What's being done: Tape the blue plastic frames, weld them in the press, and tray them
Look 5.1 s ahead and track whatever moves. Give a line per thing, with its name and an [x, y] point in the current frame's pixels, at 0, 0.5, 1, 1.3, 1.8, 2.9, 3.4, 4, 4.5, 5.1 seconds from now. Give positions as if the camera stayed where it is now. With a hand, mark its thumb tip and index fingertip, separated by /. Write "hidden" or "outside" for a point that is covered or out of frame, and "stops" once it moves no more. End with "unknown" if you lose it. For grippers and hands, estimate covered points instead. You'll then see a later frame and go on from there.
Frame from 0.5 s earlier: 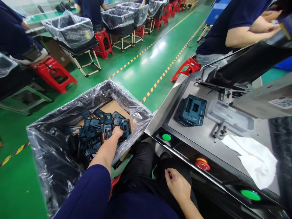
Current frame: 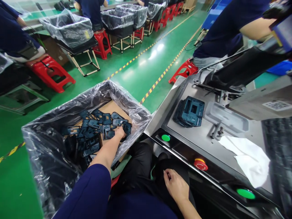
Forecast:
blue plastic frame: [125, 128] [127, 129] [127, 137] [162, 172] [170, 176] stops
stack of blue plastic frames: hidden hidden hidden hidden [123, 134] [119, 136] [115, 137] [111, 142] [114, 141] [114, 140]
left hand: [126, 131]/[124, 129] [129, 131]/[127, 131] [123, 146]/[123, 135] [154, 186]/[154, 163] [123, 134]/[121, 129] [118, 136]/[117, 133] [114, 138]/[113, 136] [115, 141]/[114, 142] [114, 149]/[116, 141] [111, 152]/[115, 139]
right hand: [166, 171]/[165, 173] [166, 171]/[165, 174] [159, 171]/[157, 164] [158, 170]/[159, 165] [166, 175]/[169, 174] stops

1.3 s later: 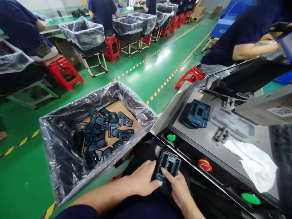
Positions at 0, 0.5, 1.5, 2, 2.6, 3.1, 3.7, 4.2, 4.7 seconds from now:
blue plastic frame: [167, 169] [173, 176] stops
stack of blue plastic frames: hidden [128, 133] [124, 135] [120, 135] [116, 140] [120, 139] [120, 138] [124, 133] [122, 129]
left hand: [159, 181]/[159, 160] [128, 132]/[127, 128] [123, 134]/[122, 132] [120, 136]/[118, 134] [120, 139]/[119, 140] [119, 146]/[121, 139] [116, 149]/[120, 137] [123, 138]/[122, 134] [123, 132]/[121, 130]
right hand: [163, 167]/[163, 164] [169, 175]/[172, 174] stops

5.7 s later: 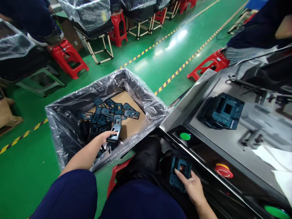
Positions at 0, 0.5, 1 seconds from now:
stack of blue plastic frames: [114, 134] [111, 141] hidden
left hand: [117, 130]/[117, 133] [114, 138]/[115, 143] unknown

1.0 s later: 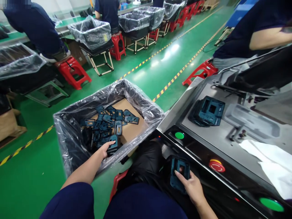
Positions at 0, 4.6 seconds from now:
right hand: [176, 171]/[179, 170] outside/[230, 198]

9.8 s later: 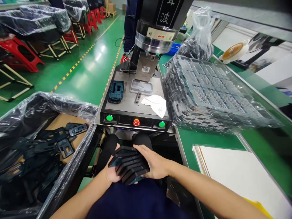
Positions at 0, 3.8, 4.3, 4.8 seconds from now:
stack of blue plastic frames: [129, 165] [120, 166] [122, 166] [125, 166]
right hand: [143, 177]/[134, 145] [124, 153]/[124, 145] [125, 150]/[124, 144] [124, 149]/[125, 147]

